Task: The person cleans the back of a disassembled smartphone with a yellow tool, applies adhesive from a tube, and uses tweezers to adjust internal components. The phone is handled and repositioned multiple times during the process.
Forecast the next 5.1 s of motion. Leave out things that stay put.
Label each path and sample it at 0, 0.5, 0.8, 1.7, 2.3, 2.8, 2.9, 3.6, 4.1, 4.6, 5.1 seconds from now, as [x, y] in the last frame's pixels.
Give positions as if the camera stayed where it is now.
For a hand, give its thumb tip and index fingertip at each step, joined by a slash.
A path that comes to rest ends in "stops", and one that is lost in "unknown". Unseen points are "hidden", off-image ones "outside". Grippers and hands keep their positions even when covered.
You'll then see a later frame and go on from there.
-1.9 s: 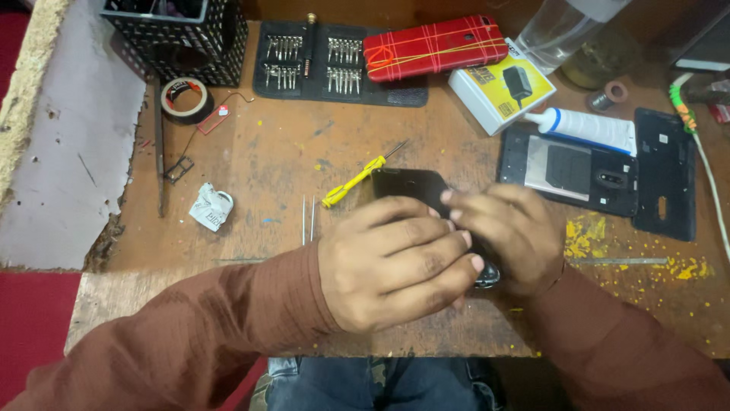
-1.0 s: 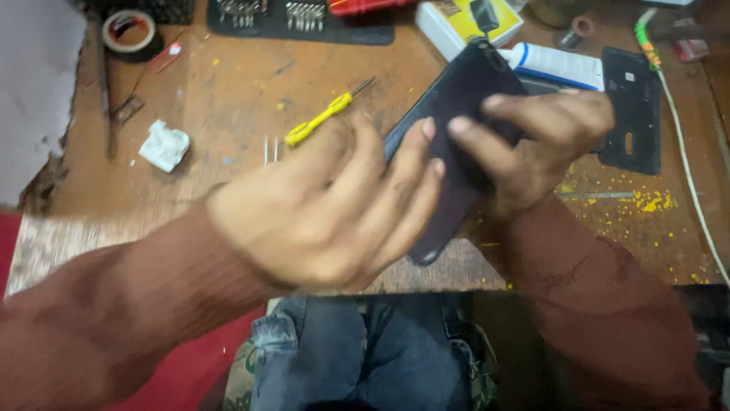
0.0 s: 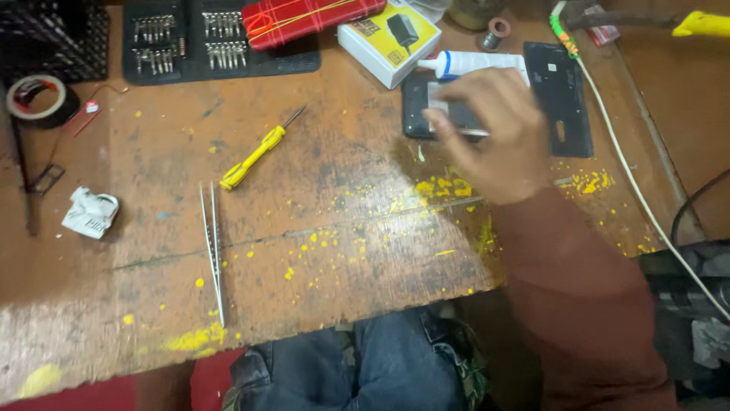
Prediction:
opened smartphone with exposed silver battery: [470, 111] [467, 123] [409, 196] [365, 219] [365, 219] [371, 214] [371, 199] [380, 200] [381, 207] stops
yellow screwdriver: [255, 155] [255, 155] [255, 155] [255, 155] [255, 155] [233, 134] [242, 170] [321, 190] [297, 165] [305, 180] [285, 183]
left hand: [193, 340]/[179, 321] [202, 329]/[190, 309] [202, 327]/[189, 306] [213, 320]/[204, 297] [251, 203]/[242, 165] [231, 112]/[263, 83] [236, 151]/[262, 108] [291, 219]/[295, 174] [286, 217]/[267, 95] [290, 220]/[296, 119] [284, 205]/[285, 143]
right hand: [438, 116]/[449, 110] [474, 164]/[482, 123] [434, 241]/[426, 200] [377, 171]/[365, 163] [369, 182]/[356, 155] [393, 262]/[331, 192] [389, 251]/[334, 177] [404, 249]/[347, 179] [411, 254]/[345, 185] stops

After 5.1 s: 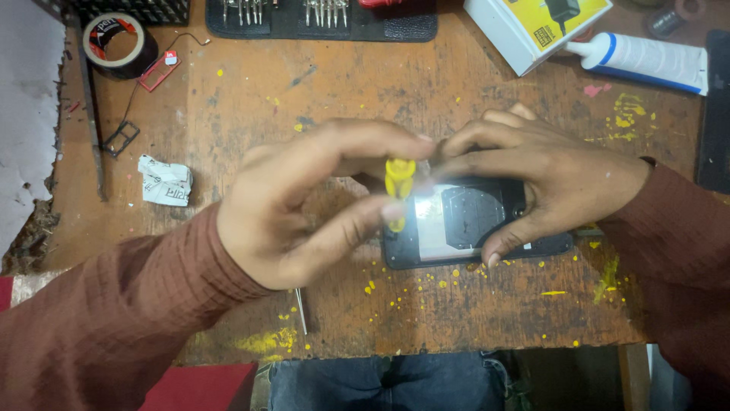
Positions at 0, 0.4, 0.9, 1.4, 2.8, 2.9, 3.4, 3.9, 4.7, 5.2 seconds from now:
yellow screwdriver: [398, 194] [403, 208] [411, 226] [431, 240] [432, 249] [432, 250] [398, 212] [404, 239] [418, 262] [427, 277]
left hand: [391, 220]/[413, 146] [406, 255]/[438, 202] [404, 236]/[442, 190] [404, 256]/[452, 206] [387, 250]/[439, 196] [386, 258]/[446, 206] [432, 240]/[438, 161] [423, 264]/[420, 204] [430, 280]/[458, 227] [402, 270]/[438, 234]

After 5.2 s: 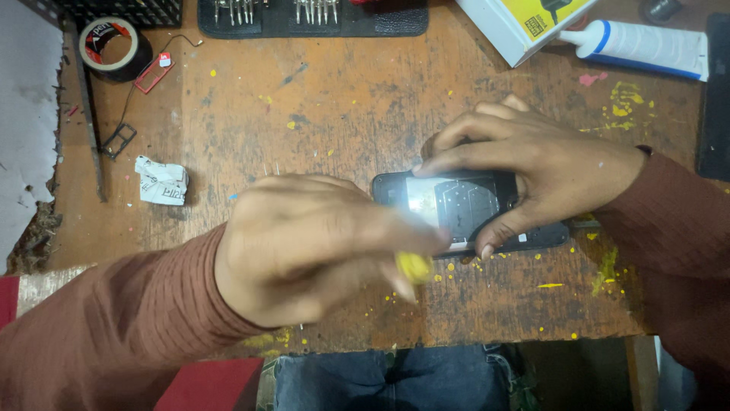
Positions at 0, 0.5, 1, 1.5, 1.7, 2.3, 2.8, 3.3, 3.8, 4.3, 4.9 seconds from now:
opened smartphone with exposed silver battery: [470, 213] [470, 213] [469, 213] [468, 213] [467, 213] [470, 213] [470, 213] [470, 213] [470, 213] [470, 213] [478, 231]
yellow screwdriver: [411, 266] [411, 244] hidden hidden hidden hidden [363, 248] [359, 244] [360, 242] [379, 249] [401, 251]
left hand: [393, 261]/[425, 224] [404, 262]/[430, 205] [421, 270]/[438, 213] [421, 286]/[433, 210] [371, 264]/[434, 213] [386, 270]/[389, 218] [382, 259]/[371, 209] [386, 262]/[377, 203] [388, 259]/[376, 197] [380, 256]/[388, 209] [397, 268]/[411, 215]
right hand: [493, 269]/[423, 183] [491, 270]/[423, 183] [493, 270]/[425, 185] [491, 268]/[423, 179] [487, 270]/[418, 182] [487, 158]/[514, 64] outside outside outside outside [444, 232]/[421, 183]

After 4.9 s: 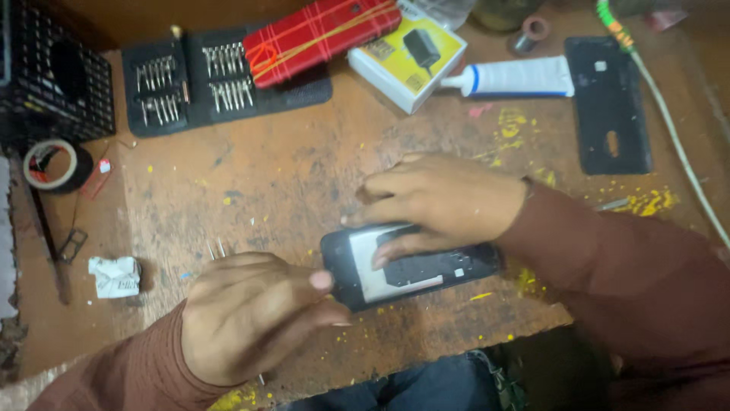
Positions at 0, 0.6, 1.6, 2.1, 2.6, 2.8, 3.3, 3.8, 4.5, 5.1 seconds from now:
opened smartphone with exposed silver battery: [411, 258] [416, 251] [418, 245] [418, 244] [417, 246] [415, 247] [416, 243] [417, 240] [417, 243] [421, 248]
yellow screwdriver: [328, 299] [345, 301] [339, 305] [336, 308] outside outside [389, 361] [380, 375] [336, 228] [322, 246]
left hand: [334, 312]/[320, 272] [322, 308]/[366, 289] [343, 315]/[359, 285] [343, 313]/[360, 282] [323, 306]/[369, 283] [347, 321]/[373, 305] [398, 408]/[395, 401] outside [328, 229]/[299, 150] [328, 248]/[314, 195]
right hand: [382, 264]/[355, 224] [391, 245]/[363, 206] [389, 216]/[369, 195] [388, 216]/[368, 193] [388, 215]/[365, 197] [385, 221]/[364, 197] [380, 221]/[365, 195] [384, 218]/[367, 192] [383, 220]/[373, 192] [391, 218]/[377, 192]

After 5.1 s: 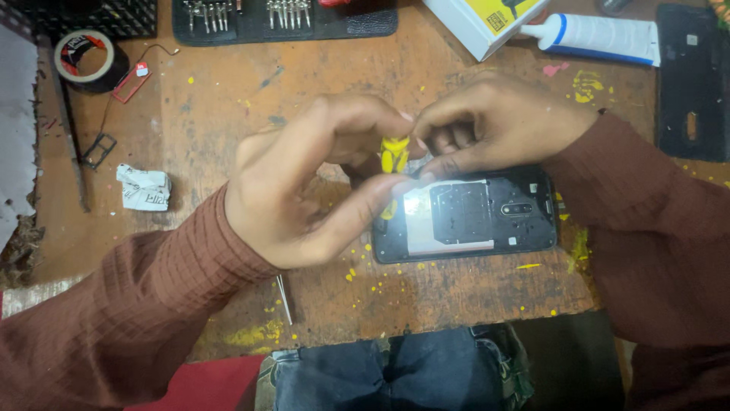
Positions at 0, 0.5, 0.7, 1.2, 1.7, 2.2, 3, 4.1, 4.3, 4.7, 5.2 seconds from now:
opened smartphone with exposed silver battery: [463, 213] [464, 214] [464, 213] [467, 216] [472, 215] [476, 217] stops
yellow screwdriver: [392, 171] [398, 206] [391, 214] [401, 204] [404, 233] [425, 247] hidden hidden [405, 217] [427, 221] [425, 224]
left hand: [389, 182]/[390, 113] [411, 231]/[420, 182] [435, 224]/[439, 164] [423, 237]/[447, 177] [419, 256]/[441, 202] [426, 260]/[453, 204] [416, 245]/[440, 197] [393, 245]/[439, 195] [422, 245]/[428, 174] [422, 242]/[454, 176] [423, 235]/[448, 178]
right hand: [435, 177]/[422, 150] [437, 172]/[412, 151] [435, 173]/[410, 151] [432, 180]/[413, 162] [430, 192]/[407, 178] [429, 198]/[407, 180] [424, 176]/[405, 171] [446, 134]/[404, 149] [448, 139]/[404, 148] [433, 184]/[398, 152] [439, 193]/[398, 159]

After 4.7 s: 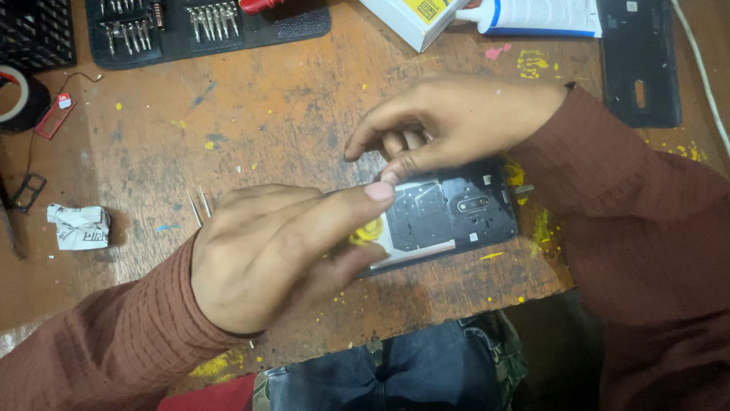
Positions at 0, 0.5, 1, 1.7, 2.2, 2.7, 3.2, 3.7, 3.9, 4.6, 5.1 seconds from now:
opened smartphone with exposed silver battery: [425, 218] [425, 219] [423, 220] [400, 224] [361, 241] [358, 251] [357, 252] [360, 251] [356, 251] [358, 252] [361, 254]
yellow screwdriver: [365, 232] [363, 235] [273, 230] [344, 252] [286, 207] [388, 142] [419, 171] [449, 175] [471, 185] [461, 193] hidden
left hand: [372, 250]/[377, 186] [372, 242]/[370, 188] [375, 248]/[348, 211] [332, 283]/[348, 256] [322, 235]/[333, 183] [421, 197]/[410, 101] [440, 196]/[432, 130] [454, 201]/[467, 143] [469, 205]/[494, 160] [461, 211]/[530, 172] [471, 203]/[521, 159]
right hand: [390, 183]/[352, 154] [397, 191]/[353, 161] [395, 194]/[359, 161] [385, 165]/[363, 145] [405, 198]/[367, 182] [411, 188]/[382, 175] [433, 182]/[378, 171] [411, 181]/[369, 169] [398, 179]/[373, 169] [395, 182]/[367, 166] [401, 185]/[359, 165]

